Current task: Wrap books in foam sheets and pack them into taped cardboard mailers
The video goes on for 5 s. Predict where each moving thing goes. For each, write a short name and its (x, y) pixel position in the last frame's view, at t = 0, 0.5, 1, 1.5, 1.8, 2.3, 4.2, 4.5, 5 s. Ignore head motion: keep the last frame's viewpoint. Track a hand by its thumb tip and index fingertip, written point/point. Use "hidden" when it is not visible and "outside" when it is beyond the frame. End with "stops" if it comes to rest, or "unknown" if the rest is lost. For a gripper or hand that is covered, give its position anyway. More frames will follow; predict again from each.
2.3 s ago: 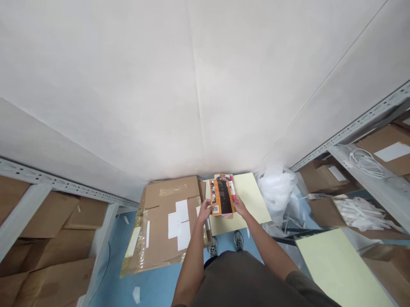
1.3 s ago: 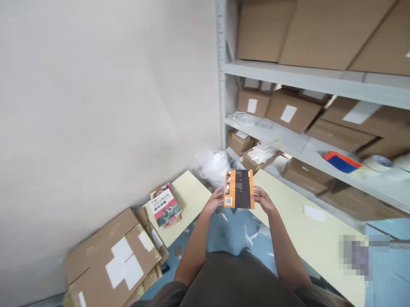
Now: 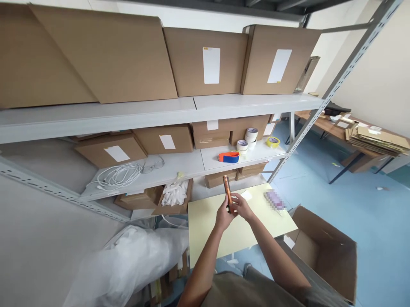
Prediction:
orange and black book: (228, 194) (233, 191) (231, 190) (226, 192) (229, 190) (226, 196) (204, 216) (203, 217) (199, 216)
left hand: (238, 213)/(229, 194) (228, 210)/(222, 192) (241, 198)/(234, 186) (224, 201)/(221, 188) (220, 200)/(214, 188) (227, 203)/(222, 191) (200, 224)/(198, 219) (206, 218)/(204, 212) (223, 192)/(220, 187)
right hand: (230, 206)/(229, 195) (247, 197)/(245, 191) (244, 202)/(240, 193) (242, 198)/(239, 190) (249, 198)/(248, 190) (233, 208)/(230, 196) (212, 214)/(213, 210) (222, 205)/(222, 198) (240, 174)/(238, 165)

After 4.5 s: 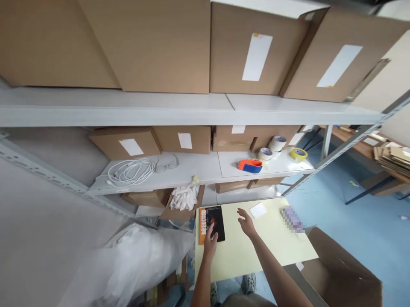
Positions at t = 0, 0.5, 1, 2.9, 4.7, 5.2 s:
orange and blue tape dispenser: (250, 166) (250, 166) (250, 162) (291, 240) (285, 244) (285, 244)
left hand: (219, 231)/(216, 222) (242, 205)/(237, 197) (238, 216)/(232, 209) (257, 245)/(251, 237) outside/(109, 289) outside
right hand: (239, 219)/(237, 209) (262, 186)/(260, 176) (253, 169)/(251, 165) (289, 240)/(287, 239) (103, 291)/(112, 275) (122, 266)/(117, 270)

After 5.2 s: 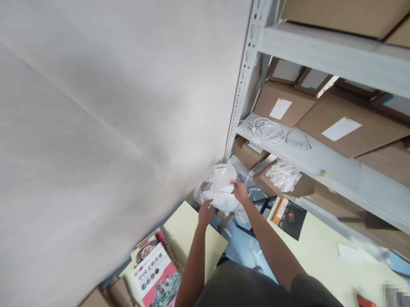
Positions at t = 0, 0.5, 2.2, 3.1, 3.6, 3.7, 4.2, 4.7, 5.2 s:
orange and black book: (289, 217) (289, 217) (289, 217) (289, 217) (289, 217) (289, 217) (288, 210) (324, 217) (284, 234)
orange and blue tape dispenser: (366, 302) (366, 302) outside outside stops
white foam sheet: (223, 198) (268, 191) hidden (299, 250) (299, 250) (301, 252) (302, 254) stops
right hand: (234, 184)/(229, 184) (304, 210)/(305, 218) outside (326, 280)/(324, 268) (297, 256)/(294, 244) (299, 249)/(297, 239) (290, 222)/(291, 215) (325, 224)/(324, 217) (295, 243)/(293, 242)

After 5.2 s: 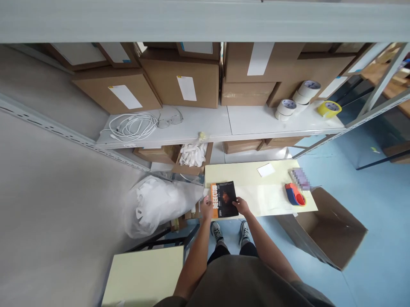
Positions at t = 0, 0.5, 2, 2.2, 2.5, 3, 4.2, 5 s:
orange and black book: (224, 200) (222, 200) (233, 190) (231, 190) (225, 192) (227, 190) (241, 190) (236, 189)
white foam sheet: (247, 199) (247, 198) (252, 188) (250, 188) (245, 191) (244, 190) (246, 191) (240, 189)
left hand: (210, 202)/(209, 198) (212, 202)/(212, 205) (232, 197)/(229, 194) (233, 200)/(227, 192) (223, 200)/(221, 200) (234, 198)/(219, 188) (232, 199)/(229, 194) (238, 201)/(237, 194)
right hand: (232, 199)/(233, 199) (230, 213)/(229, 201) (240, 189)/(237, 191) (235, 189)/(233, 192) (226, 192)/(228, 196) (233, 195)/(231, 195) unknown

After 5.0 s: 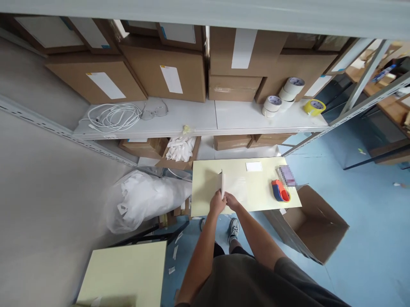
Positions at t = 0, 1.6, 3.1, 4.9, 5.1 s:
orange and black book: (222, 185) (204, 175) (208, 179) stops
white foam sheet: (227, 185) (205, 177) (210, 181) stops
left hand: (224, 197)/(223, 190) (199, 182)/(198, 176) (203, 203)/(196, 195) outside outside
right hand: (223, 192)/(221, 193) (212, 178)/(212, 176) (227, 183)/(223, 174) unknown

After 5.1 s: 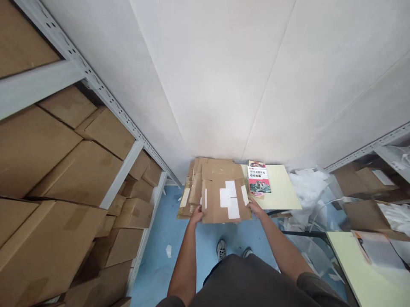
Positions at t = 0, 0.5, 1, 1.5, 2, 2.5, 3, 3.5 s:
flat cardboard mailer with white labels: (225, 194) (223, 191) (229, 186) (313, 206) outside outside outside outside
left hand: (208, 214)/(207, 207) (197, 209)/(199, 194) (197, 210)/(197, 188) (270, 217)/(266, 191) (376, 249)/(370, 228) (385, 239)/(395, 234) (379, 229)/(386, 228) outside
right hand: (246, 206)/(243, 198) (252, 204)/(250, 197) (266, 202)/(261, 189) (356, 248)/(347, 227) outside outside outside (393, 295)/(409, 295)

